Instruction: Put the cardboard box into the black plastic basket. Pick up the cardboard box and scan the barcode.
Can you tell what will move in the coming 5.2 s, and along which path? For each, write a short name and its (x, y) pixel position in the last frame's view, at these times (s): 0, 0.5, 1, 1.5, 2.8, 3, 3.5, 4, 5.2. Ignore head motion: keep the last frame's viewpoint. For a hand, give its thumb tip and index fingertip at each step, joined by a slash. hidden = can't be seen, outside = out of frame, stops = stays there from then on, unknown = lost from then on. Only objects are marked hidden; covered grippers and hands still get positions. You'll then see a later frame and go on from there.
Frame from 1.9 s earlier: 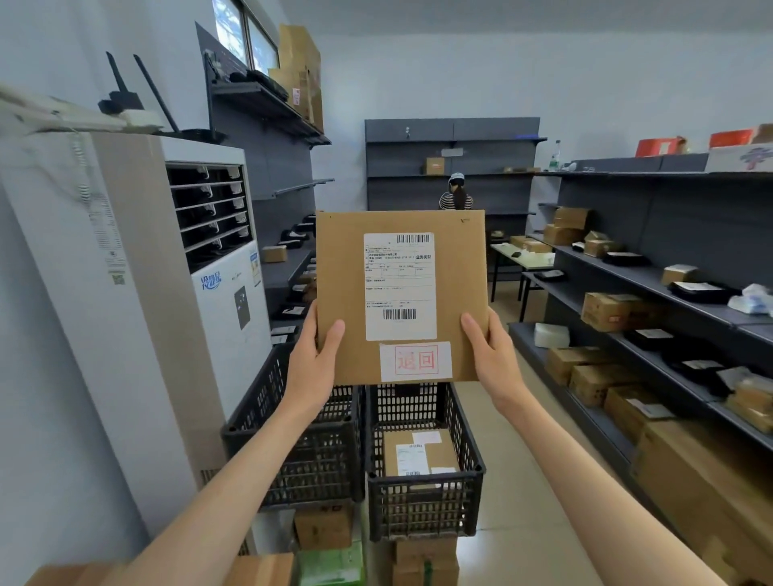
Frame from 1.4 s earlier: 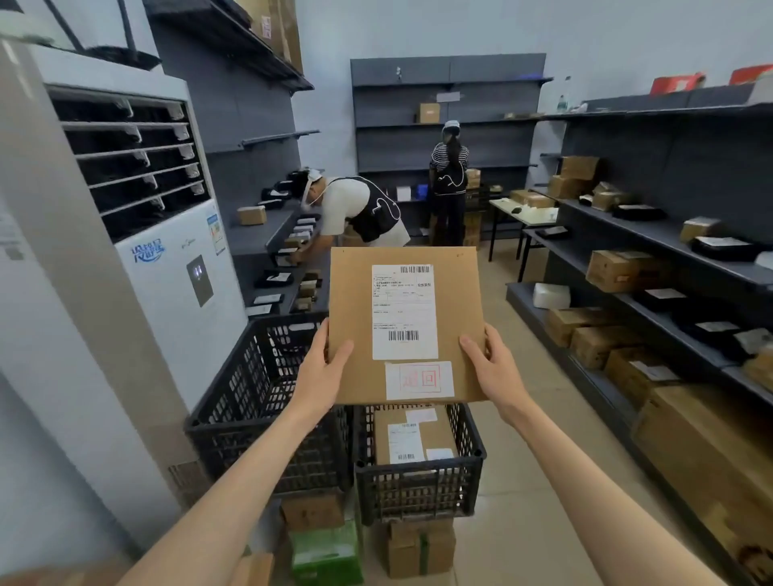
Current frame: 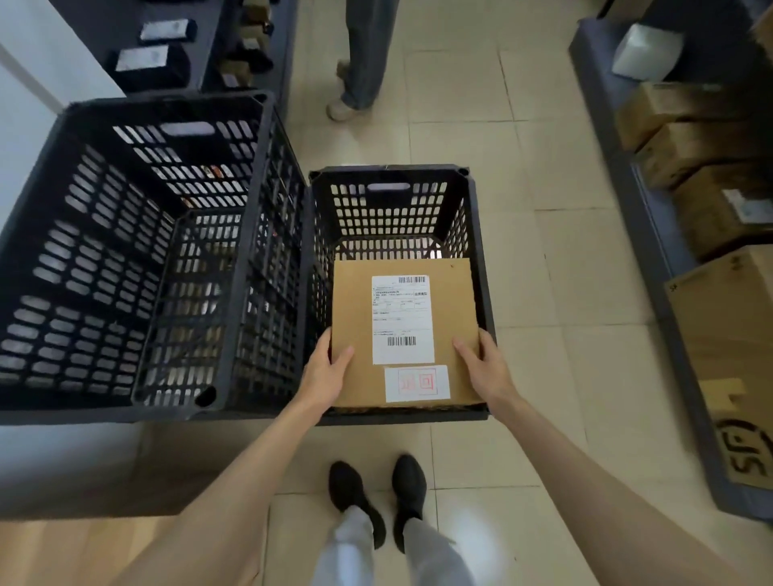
cardboard box with shipping label and red-stamped sticker: (405, 332) (407, 341) (400, 340) (413, 429) hidden hidden hidden hidden hidden
left hand: (349, 344)/(336, 325) (355, 356)/(337, 337) (349, 315)/(349, 316) outside unknown
right hand: (458, 337)/(466, 328) (458, 350)/(466, 340) (451, 314)/(461, 316) (21, 193)/(126, 175) unknown

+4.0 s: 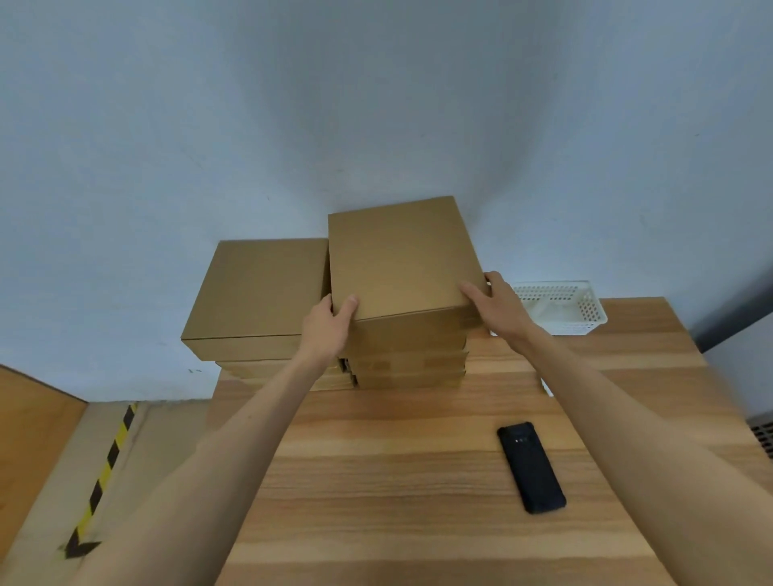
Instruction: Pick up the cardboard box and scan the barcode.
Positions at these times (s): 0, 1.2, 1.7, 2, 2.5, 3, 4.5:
cardboard box with shipping label and white corner marks: (405, 271) (422, 373) (429, 386) (431, 422) (419, 428) (413, 459) (418, 474)
left hand: (354, 290)/(336, 297) (324, 397)/(339, 381) (321, 381)/(341, 363) (328, 367)/(354, 377) (346, 418)/(340, 392) (345, 435)/(322, 410) (373, 481)/(371, 478)
right hand: (461, 280)/(472, 281) (517, 372)/(496, 373) (520, 376)/(497, 369) (521, 376)/(488, 398) (487, 433)/(486, 399) (475, 468)/(481, 416) (502, 463)/(553, 458)

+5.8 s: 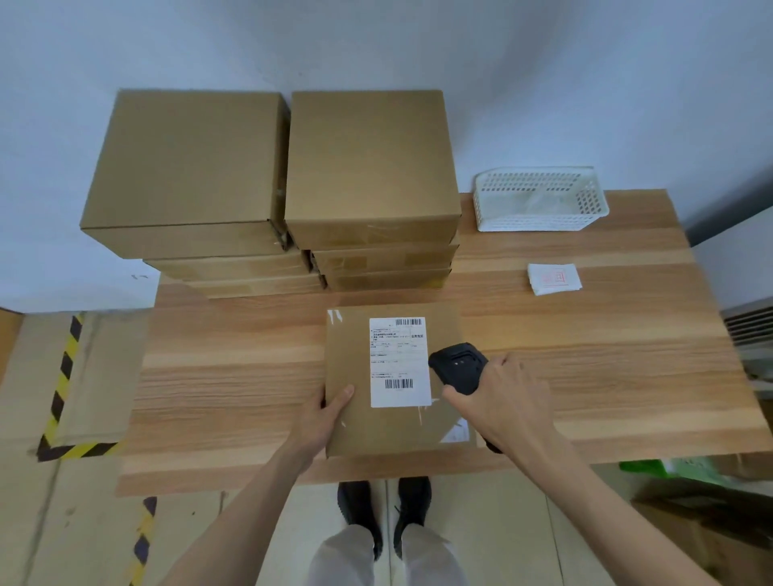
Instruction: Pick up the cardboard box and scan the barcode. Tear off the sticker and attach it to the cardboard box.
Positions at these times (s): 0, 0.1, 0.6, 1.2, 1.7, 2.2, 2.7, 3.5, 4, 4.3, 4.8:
black handheld scanner phone: (466, 384) (459, 384) (455, 384) (513, 369) (508, 373) (507, 381) stops
white sticker with red stamp: (554, 278) (554, 278) (554, 278) (554, 278) (554, 278) (554, 278) (554, 278) (553, 276) (564, 271) (530, 301) (457, 346)
left hand: (351, 384)/(346, 379) (351, 384)/(347, 379) (351, 386)/(347, 381) (351, 386)/(349, 378) (351, 387)/(351, 382) (355, 378)/(329, 363) (520, 278)/(510, 283) (535, 276)/(532, 279) (545, 271)/(546, 277) (523, 300)/(512, 310) (480, 359)/(476, 361)
right hand: (450, 381)/(493, 383) (442, 380)/(484, 379) (440, 379)/(478, 382) (493, 364)/(527, 372) (488, 369)/(526, 371) (543, 323)/(560, 337) (575, 283)/(581, 292) (572, 278)/(577, 277) (581, 276)/(586, 283) (553, 308)/(544, 312) (492, 348)/(484, 357)

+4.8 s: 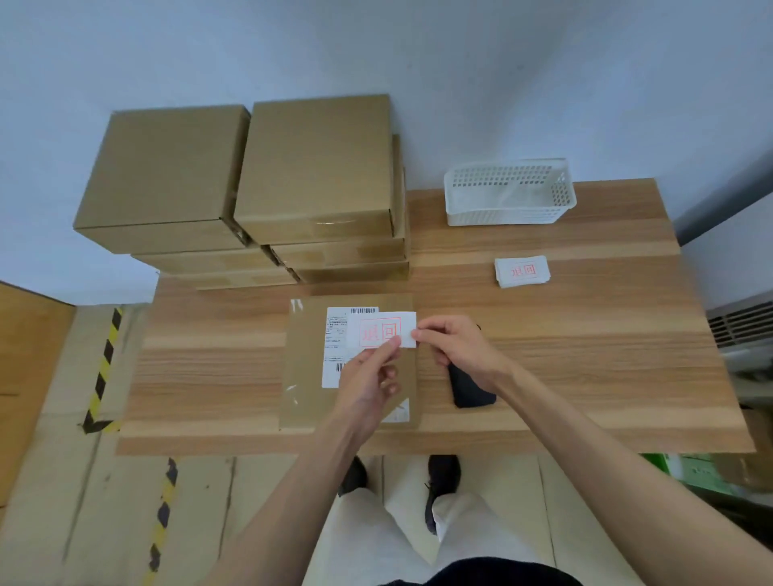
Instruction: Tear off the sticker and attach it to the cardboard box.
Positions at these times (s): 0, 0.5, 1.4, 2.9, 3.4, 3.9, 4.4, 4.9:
white sticker with red stamp: (382, 330) (370, 330) (393, 330) (429, 329) (431, 330) (434, 326) (428, 328) (423, 333)
left hand: (402, 342)/(400, 344) (391, 344)/(390, 347) (393, 339)/(386, 337) (419, 346)/(421, 352) (421, 347)/(424, 352) (427, 344)/(427, 352) (428, 343)/(430, 352) (405, 335)/(407, 344)
right hand: (414, 333)/(408, 341) (407, 349)/(405, 352) (416, 341)/(411, 346) (424, 347)/(422, 355) (424, 347)/(424, 355) (429, 345)/(428, 355) (430, 341)/(427, 351) (452, 338)/(453, 352)

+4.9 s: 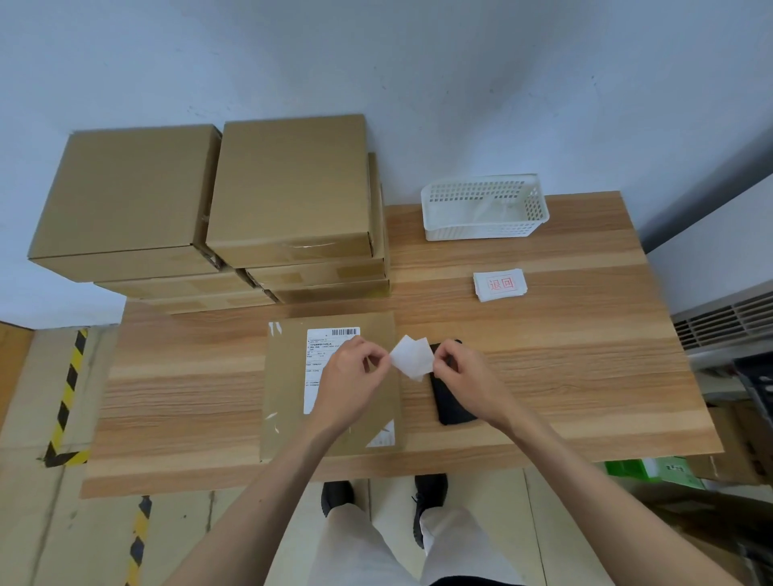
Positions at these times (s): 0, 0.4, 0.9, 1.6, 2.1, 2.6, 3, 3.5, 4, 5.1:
white sticker with red stamp: (406, 356) (399, 321) (393, 290) (421, 285) (429, 292) (421, 318) (388, 332) (350, 375) (330, 437) (334, 431)
white sticker backing paper: (420, 356) (453, 320) (501, 230) (488, 207) hidden hidden hidden hidden hidden hidden
left hand: (387, 359)/(389, 369) (368, 326)/(375, 333) (393, 297)/(401, 305) (419, 290)/(424, 296) (428, 300)/(428, 306) (428, 333)/(428, 338) (369, 333)/(364, 331) (320, 379)/(322, 386) (298, 438)/(299, 446) (307, 440)/(319, 418)
right hand: (435, 361)/(437, 375) (477, 324)/(480, 337) (504, 237)/(505, 249) (483, 201)/(493, 212) (433, 285)/(437, 296) (436, 320)/(429, 324) (415, 332)/(408, 334) (379, 370)/(374, 377) (355, 431)/(357, 442) (355, 450)/(344, 420)

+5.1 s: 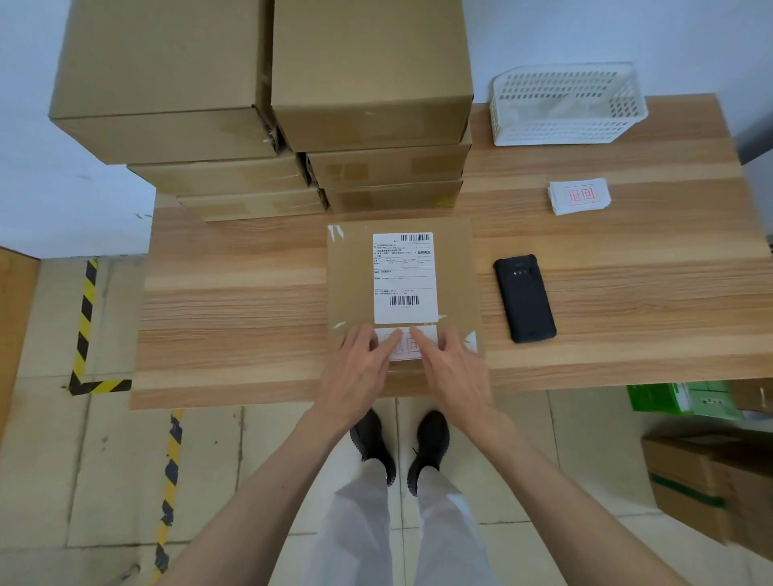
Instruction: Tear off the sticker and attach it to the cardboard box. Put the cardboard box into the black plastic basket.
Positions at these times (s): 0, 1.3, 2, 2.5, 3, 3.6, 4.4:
cardboard box with shipping label and white corner marks: (403, 296) (403, 295) (423, 278) outside hidden hidden outside
white sticker with red stamp: (406, 343) (406, 343) (422, 335) (731, 233) outside hidden outside
left hand: (383, 349)/(393, 328) (354, 311)/(320, 292) (362, 287)/(363, 286) (664, 110)/(644, 112) unknown
right hand: (429, 362)/(417, 332) (450, 307)/(482, 295) (483, 285)/(483, 282) outside unknown

